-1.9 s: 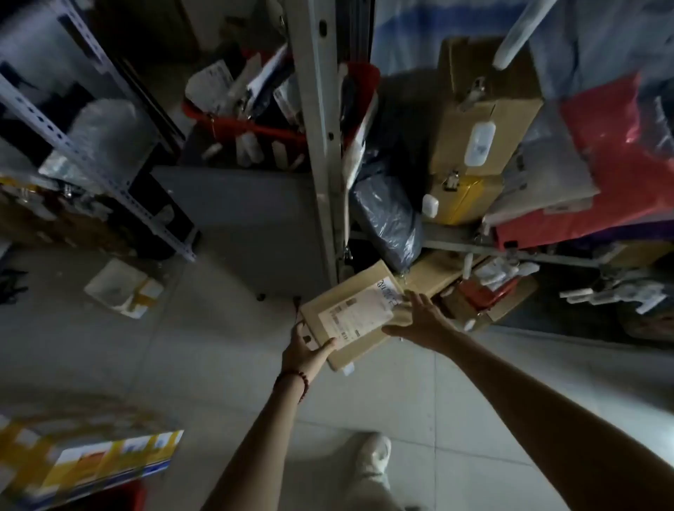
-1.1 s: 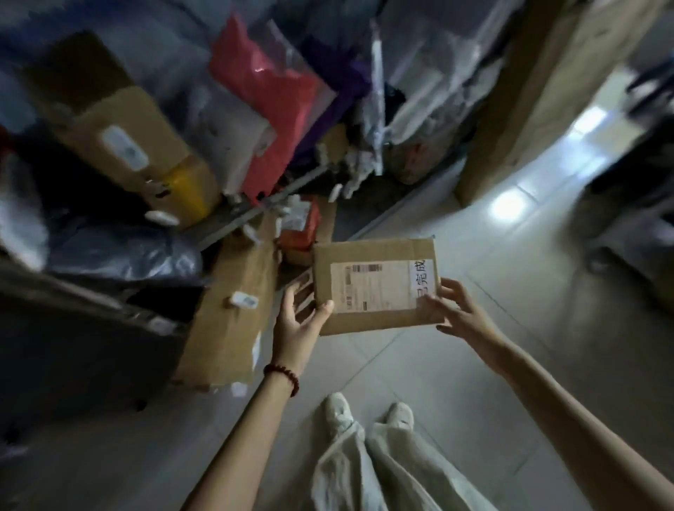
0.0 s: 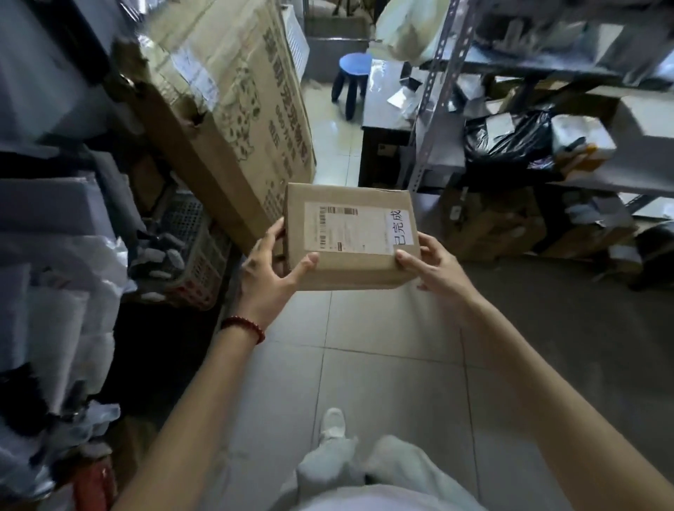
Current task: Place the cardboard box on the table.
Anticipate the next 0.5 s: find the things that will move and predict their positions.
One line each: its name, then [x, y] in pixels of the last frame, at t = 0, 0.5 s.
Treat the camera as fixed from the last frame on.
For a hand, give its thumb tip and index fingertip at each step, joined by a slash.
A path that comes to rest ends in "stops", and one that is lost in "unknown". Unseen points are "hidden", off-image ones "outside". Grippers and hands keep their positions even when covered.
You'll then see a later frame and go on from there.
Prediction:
small cardboard box with white label: [351, 234] [361, 98]
left hand: [316, 254]/[283, 214] [342, 115]/[310, 87]
right hand: [398, 250]/[406, 229] [395, 110]/[405, 98]

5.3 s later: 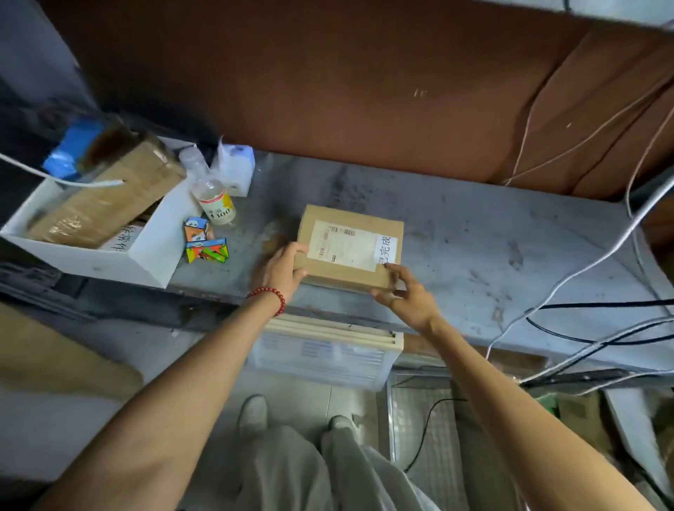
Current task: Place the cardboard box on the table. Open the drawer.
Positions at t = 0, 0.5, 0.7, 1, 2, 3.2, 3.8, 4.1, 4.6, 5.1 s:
plastic drawer unit with translucent flip front: [324, 350] [324, 350] [324, 350] [324, 350] [324, 350] [324, 350] [319, 342] [316, 360] [309, 381] [312, 373]
left hand: [302, 269]/[303, 250] [307, 259]/[312, 232] [307, 254]/[307, 229] [279, 337]/[279, 325] [302, 358]/[301, 347] [297, 402]/[297, 383] [288, 408]/[290, 382] [285, 427]/[287, 399] [275, 435]/[277, 411] [274, 424]/[277, 405]
right hand: [372, 294]/[383, 267] [362, 272]/[378, 241] [366, 275]/[387, 248] [359, 340]/[369, 330] [329, 362]/[334, 357] [312, 404]/[323, 383] [317, 416]/[331, 390] [319, 435]/[330, 407] [319, 446]/[328, 418] [326, 429]/[331, 413]

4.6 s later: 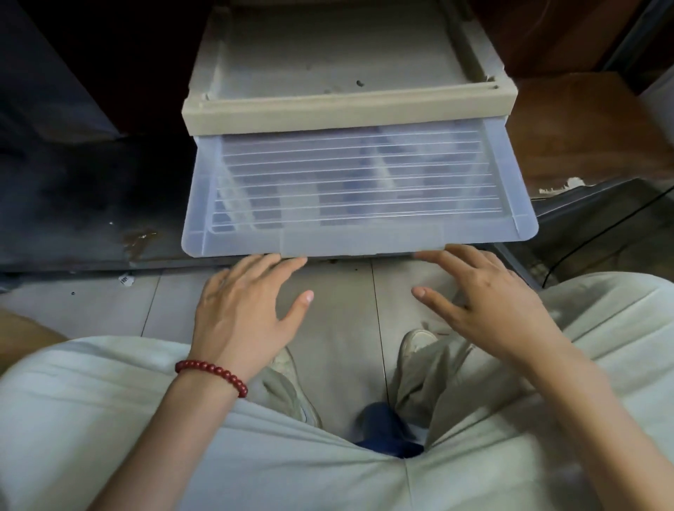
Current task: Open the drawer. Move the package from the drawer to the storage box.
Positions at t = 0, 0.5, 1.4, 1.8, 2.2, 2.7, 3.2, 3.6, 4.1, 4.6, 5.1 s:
plastic drawer unit with translucent flip front: [356, 174] [356, 168] [351, 166] [357, 163] [354, 151] [350, 133] [339, 132] stops
small thin white mailer: [425, 139] [425, 139] [425, 139] [425, 139] [425, 139] [425, 139] [425, 139] [425, 139] [425, 139] [425, 141] [425, 153]
left hand: [310, 288]/[304, 259] [302, 283]/[301, 258] [305, 268]/[302, 251] [297, 259]/[288, 223] [304, 218]/[294, 174] [301, 172]/[290, 142] [306, 187]/[303, 142] [356, 174]/[354, 147] [359, 178]/[359, 143] [377, 183]/[378, 129] [375, 165]/[375, 132]
right hand: [415, 288]/[412, 248] [417, 263]/[413, 247] [413, 247]/[412, 244] [431, 222]/[442, 210] [428, 169]/[432, 170] [405, 136]/[412, 136] [408, 171]/[415, 148] [462, 170]/[468, 156] [419, 160]/[439, 155] [439, 143]/[450, 140] [452, 167]/[462, 162]

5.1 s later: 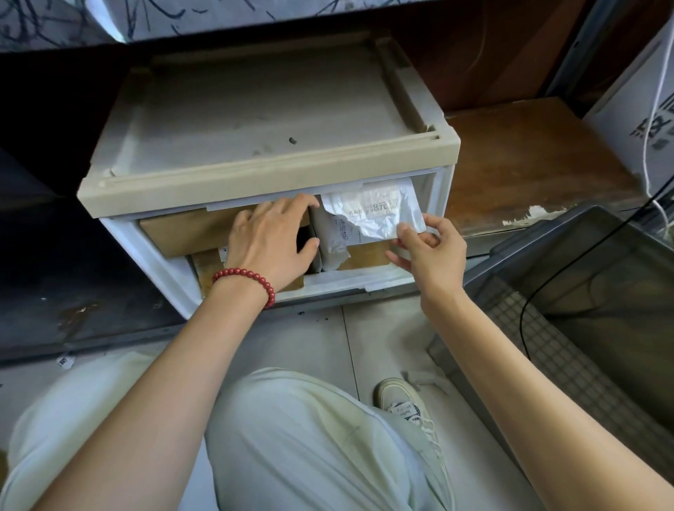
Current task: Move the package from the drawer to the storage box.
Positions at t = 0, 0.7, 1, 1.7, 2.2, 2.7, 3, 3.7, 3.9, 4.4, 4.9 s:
small thin white mailer: [373, 210] [393, 239] [386, 273] [389, 290] [440, 267] [659, 283] [652, 342] [549, 305] [534, 314] [487, 342] [471, 342]
left hand: [317, 230]/[314, 194] [321, 242]/[307, 193] [356, 271]/[329, 224] [331, 288]/[340, 274] [380, 268]/[369, 267] [486, 328]/[498, 295] [493, 345]/[501, 304] [447, 311]/[448, 275] [465, 305]/[454, 275] [481, 298]/[475, 269] [489, 296]/[481, 269]
right hand: [403, 224]/[413, 216] [425, 273]/[439, 261] [418, 312]/[431, 300] [459, 313]/[433, 288] [454, 297]/[454, 286] [644, 311]/[655, 302] [621, 363]/[632, 354] [536, 329]/[553, 322] [541, 333]/[547, 321] [485, 360]/[501, 357] [470, 371]/[477, 360]

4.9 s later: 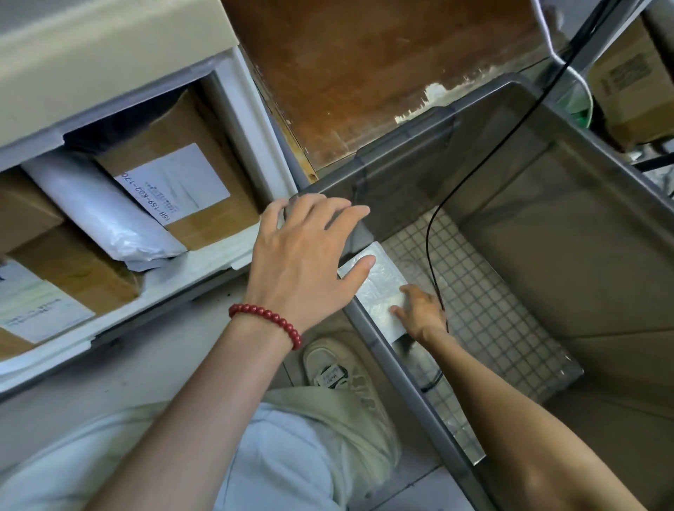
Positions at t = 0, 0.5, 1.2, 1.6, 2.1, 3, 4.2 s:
small thin white mailer: [379, 290] [406, 324] stops
larger white padded mailer with barcode label: [103, 211] [103, 211] [103, 211] [103, 211] [106, 211] [110, 213] [132, 237]
thin black cable: [474, 171] [481, 173] outside outside outside stops
left hand: [369, 251]/[358, 209] [435, 264]/[425, 222] [647, 231]/[635, 162] outside [68, 293]/[37, 194] [24, 341]/outside [35, 320]/outside
right hand: [393, 306]/[401, 289] [441, 352]/[467, 349] outside outside [184, 219]/[225, 111] [77, 252]/[106, 216] [144, 282]/[161, 271]

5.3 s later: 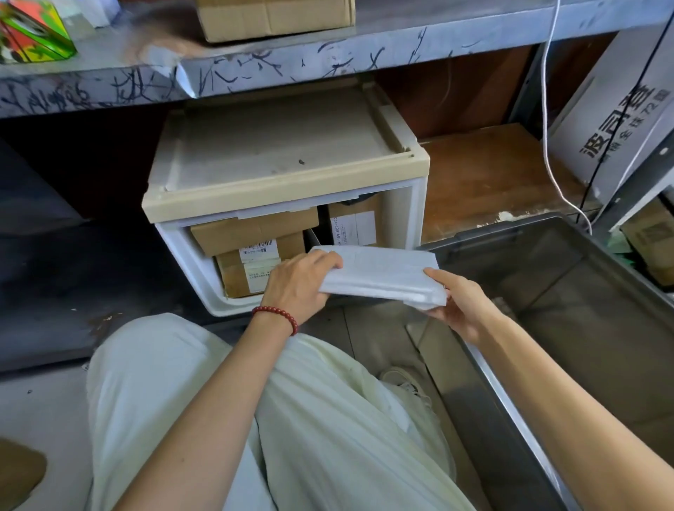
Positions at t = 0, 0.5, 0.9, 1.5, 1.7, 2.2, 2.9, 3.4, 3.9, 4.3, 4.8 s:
larger white padded mailer with barcode label: [379, 275] [379, 253] [396, 258] [551, 263] [561, 295] [504, 341] [469, 343] [499, 349] hidden hidden hidden
left hand: [321, 288]/[337, 265] [334, 242]/[333, 225] [358, 230]/[324, 185] [508, 258]/[489, 191] [527, 291]/[518, 231] [500, 296]/[508, 266] [486, 293]/[490, 268] [406, 260]/[403, 227] [273, 277]/[261, 231] [235, 280]/[213, 229] [238, 270]/[213, 216]
right hand: [424, 272]/[418, 276] [444, 235]/[427, 222] [440, 241]/[441, 239] [585, 275]/[575, 277] [586, 312]/[584, 309] [528, 353]/[540, 368] [484, 344]/[507, 354] [448, 258]/[465, 243] [324, 265]/[344, 230] [293, 238]/[322, 226] [299, 200]/[316, 212]

